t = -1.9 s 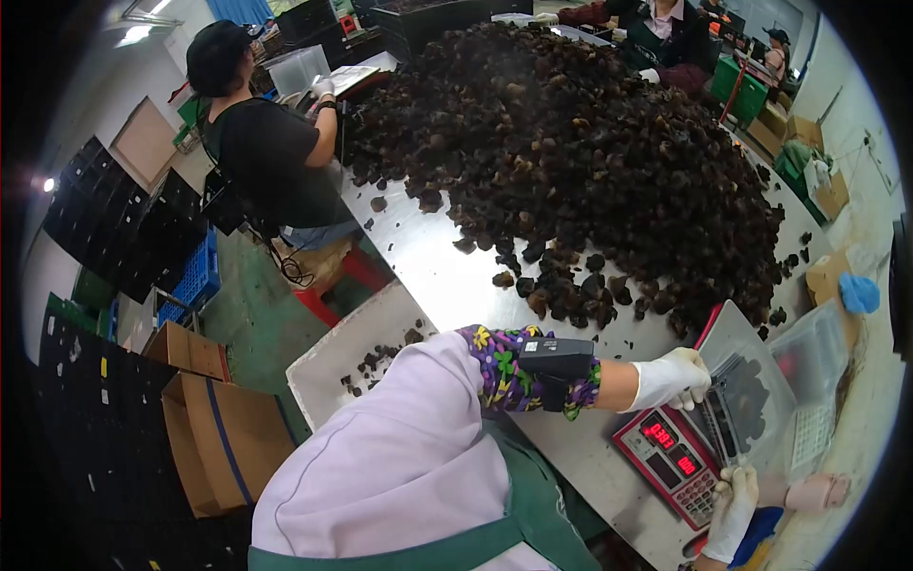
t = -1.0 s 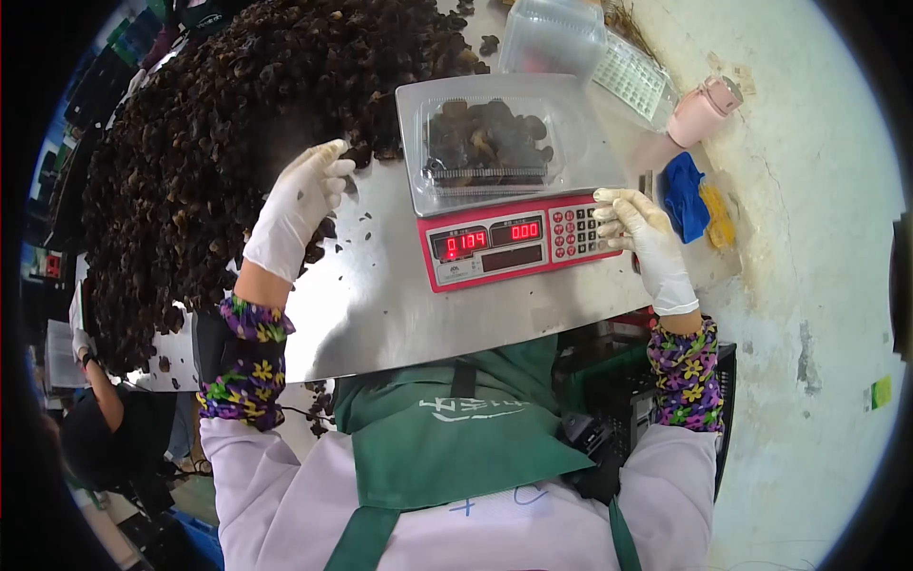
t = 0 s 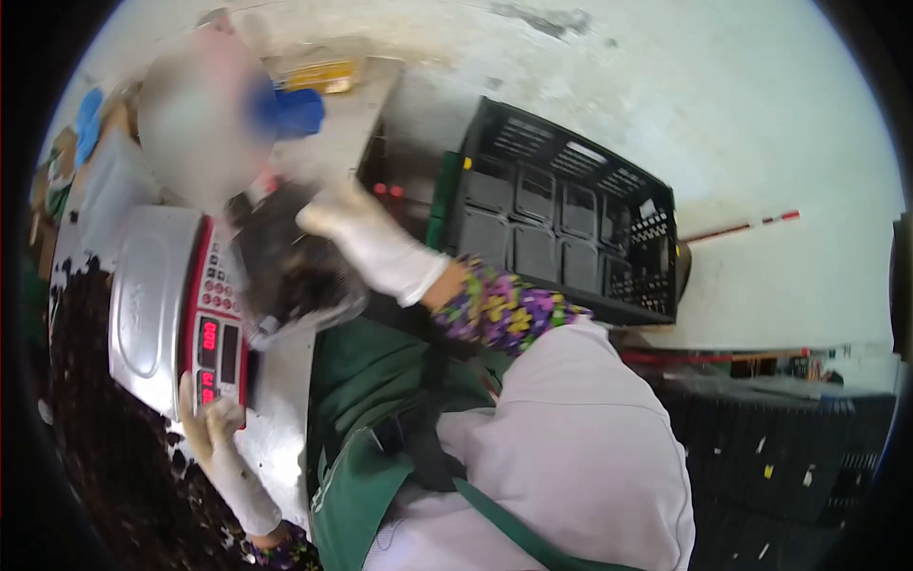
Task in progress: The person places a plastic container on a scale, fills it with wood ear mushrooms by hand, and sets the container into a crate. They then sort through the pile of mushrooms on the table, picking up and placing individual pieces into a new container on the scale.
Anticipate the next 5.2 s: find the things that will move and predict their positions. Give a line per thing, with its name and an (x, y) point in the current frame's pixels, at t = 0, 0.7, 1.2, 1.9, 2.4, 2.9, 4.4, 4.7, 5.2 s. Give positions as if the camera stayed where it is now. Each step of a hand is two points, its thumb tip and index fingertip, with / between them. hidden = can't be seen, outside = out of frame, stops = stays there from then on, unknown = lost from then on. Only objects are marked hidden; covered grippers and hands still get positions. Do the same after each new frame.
clear plastic clamshell container: hidden hidden (82, 212) (63, 228) (152, 318) stops
dark wood ear mushroom piece: hidden hidden hidden hidden hidden hidden (233, 557) outside hidden
left hand: (208, 405)/(184, 377) (213, 499)/(195, 497) (262, 530)/(248, 540) (256, 526)/(241, 530) (211, 522)/(196, 518) (212, 523)/(200, 518) (232, 562)/(232, 558) outside (193, 487)/(164, 488)
right hand: (305, 220)/(297, 179) (499, 122)/(510, 109) (100, 180)/(86, 179) (88, 218)/(90, 218) (222, 429)/(196, 442) (245, 495)/(235, 502) (258, 484)/(248, 493) stops

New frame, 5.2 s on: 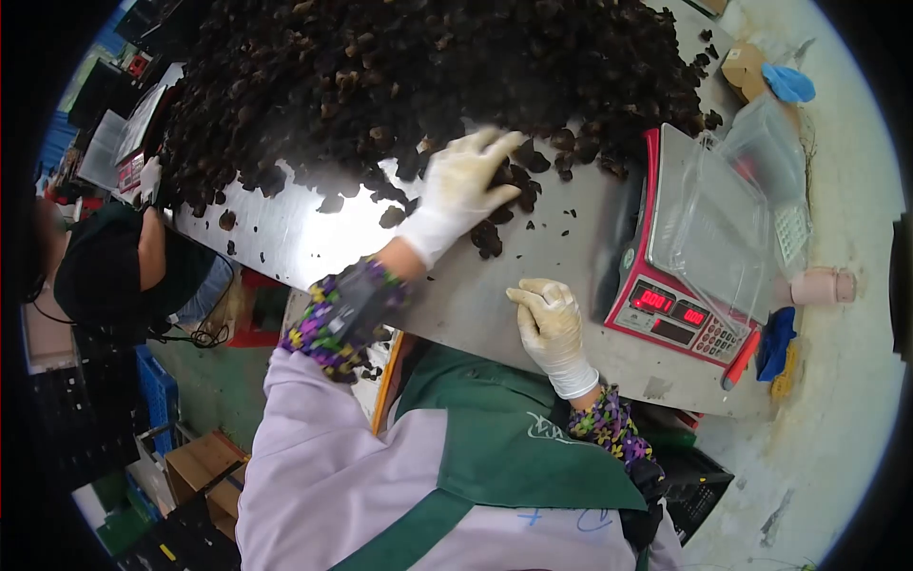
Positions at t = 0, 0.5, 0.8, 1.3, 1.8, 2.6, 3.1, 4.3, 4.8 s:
large handful of wood ear mushrooms: hidden hidden (479, 210) (479, 210) (475, 222) (468, 252) (469, 245) (461, 243) (448, 244)
left hand: (512, 189)/(516, 136) (462, 244)/(473, 233) (433, 190)/(441, 178) (369, 223)/(371, 220) (361, 266)/(338, 235) (462, 211)/(464, 184) (426, 206)/(427, 187) (437, 220)/(439, 196) (439, 252)/(430, 205)
right hand: (523, 307)/(515, 294) (529, 302)/(520, 287) (529, 266)/(521, 249) (533, 204)/(531, 171) (495, 224)/(488, 196) (504, 265)/(499, 231) (523, 257)/(518, 223) (495, 238)/(497, 202) (470, 255)/(467, 214)

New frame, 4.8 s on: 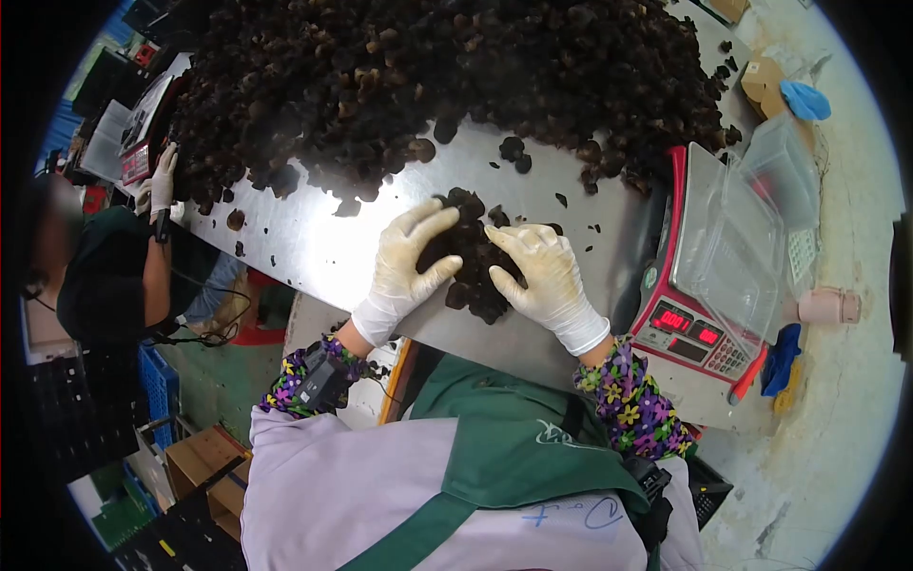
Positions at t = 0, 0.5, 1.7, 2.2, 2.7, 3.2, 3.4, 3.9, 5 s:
large handful of wood ear mushrooms: (472, 257) (486, 263) (501, 263) (506, 254) (566, 258) (781, 269) (737, 277) (729, 282) (729, 282)
left hand: (464, 266)/(456, 217) (467, 278)/(464, 224) (510, 250)/(499, 215) (507, 236)/(506, 227) (567, 216)/(564, 207) (818, 231)/(812, 232) (768, 245)/(761, 237) (645, 216)/(651, 208) (526, 214)/(529, 192)
right hand: (495, 270)/(494, 228) (510, 267)/(519, 214) (473, 307)/(506, 226) (482, 292)/(508, 224) (530, 298)/(559, 227) (760, 290)/(830, 242) (729, 304)/(777, 250) (786, 321)/(790, 287) (565, 345)/(562, 333)

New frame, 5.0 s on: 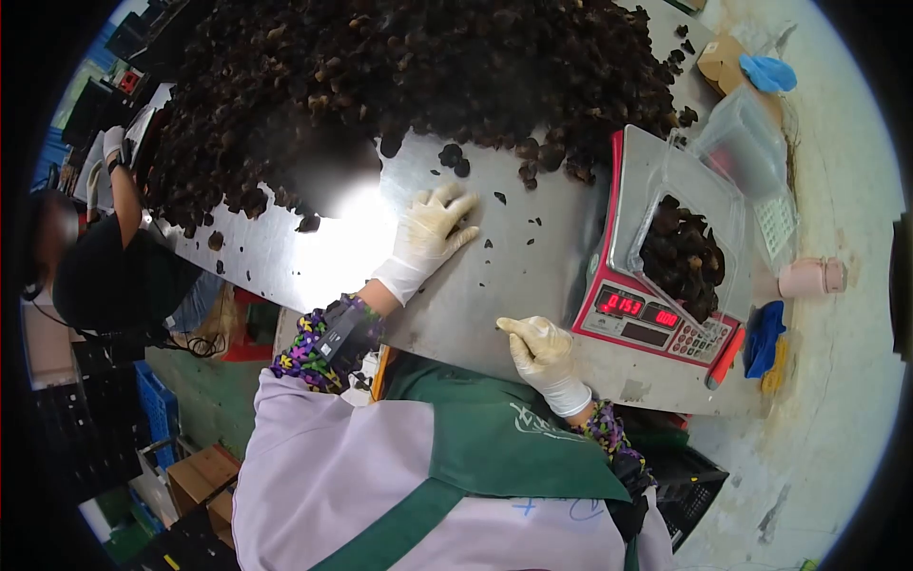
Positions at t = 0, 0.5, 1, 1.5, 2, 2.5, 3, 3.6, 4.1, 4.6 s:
clear plastic clamshell container: (688, 251) (688, 251) (688, 251) (688, 251) (688, 251) (688, 251) (677, 242) (685, 268) (698, 267) (697, 267)
small handful of wood ear mushrooms: hidden hidden (549, 145) (703, 232) (687, 233) (687, 233) hidden hidden hidden hidden
left hand: (463, 214)/(464, 193) (471, 167)/(470, 153) (556, 180)/(560, 163) (721, 258)/(741, 238) (696, 246)/(709, 207) (564, 237)/(568, 217) (630, 246)/(626, 228) (625, 269)/(626, 255) (656, 234)/(659, 211) (652, 240)/(665, 231)
right hand: (510, 336)/(504, 324) (515, 330)/(510, 321) (515, 336)/(516, 327) (534, 360)/(535, 349) (674, 397)/(683, 384) (737, 379)/(737, 361) (765, 228)/(741, 213) (712, 332)/(701, 331) (726, 338)/(727, 323) (719, 327)/(727, 314)

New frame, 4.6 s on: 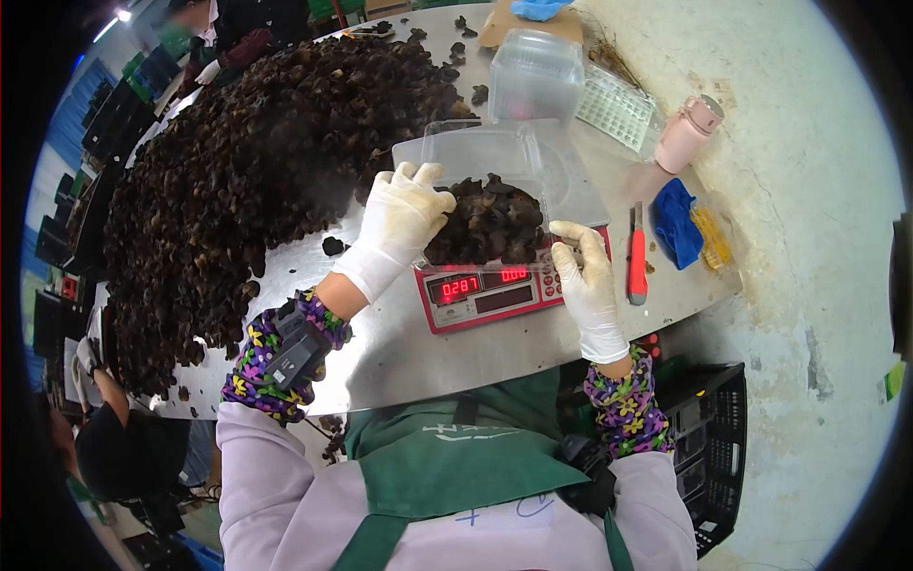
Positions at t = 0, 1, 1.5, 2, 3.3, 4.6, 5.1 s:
clear plastic clamshell container: hidden hidden hidden hidden hidden (490, 102) (400, 205)
small cluster of wood ear mushrooms: hidden hidden hidden hidden hidden (213, 299) (313, 318)
left hand: (437, 222)/(446, 207) (388, 187)/(388, 189) (371, 253)/(389, 253) (416, 259)/(420, 259) (415, 307)/(417, 299) (229, 302)/(197, 292) (335, 326)/(325, 304)
right hand: (554, 246)/(558, 230) (567, 241)/(563, 225) (562, 136)/(542, 143) (546, 256)/(549, 254) (731, 406)/(742, 405) (554, 170)/(545, 148) (388, 355)/(363, 335)

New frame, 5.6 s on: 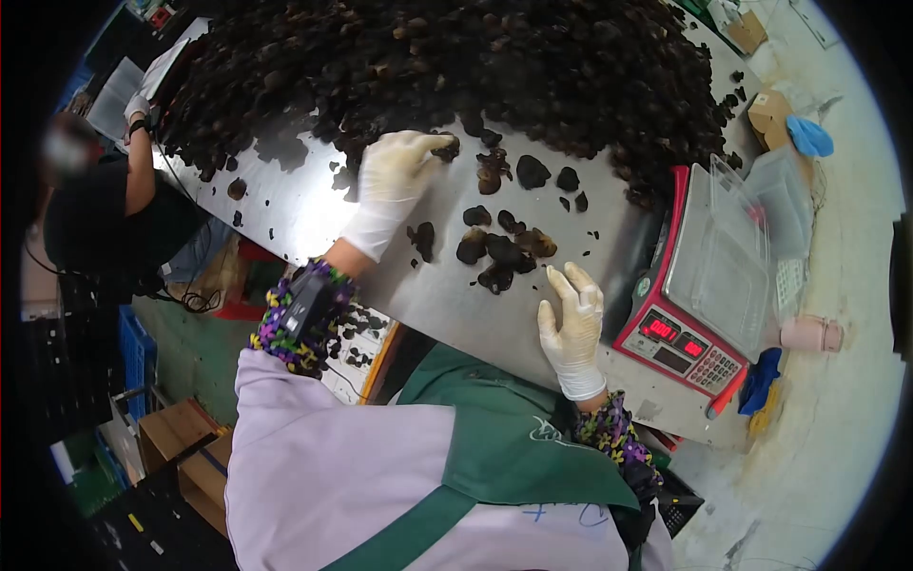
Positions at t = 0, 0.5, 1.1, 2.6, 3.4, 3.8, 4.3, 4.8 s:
brown wood ear mushroom piece: (447, 148) (449, 187) (367, 213) hidden hidden hidden hidden hidden
left hand: (434, 160)/(444, 140) (428, 194)/(435, 179) (358, 236)/(363, 225) (432, 260)/(429, 238) (383, 276)/(352, 246) (505, 278)/(513, 252) (401, 266)/(396, 265) (342, 181)/(335, 158)
right hand: (543, 307)/(552, 272) (545, 303)/(547, 275) (481, 272)/(504, 213) (499, 259)/(501, 243) (524, 287)/(529, 255) (518, 294)/(523, 261) stops

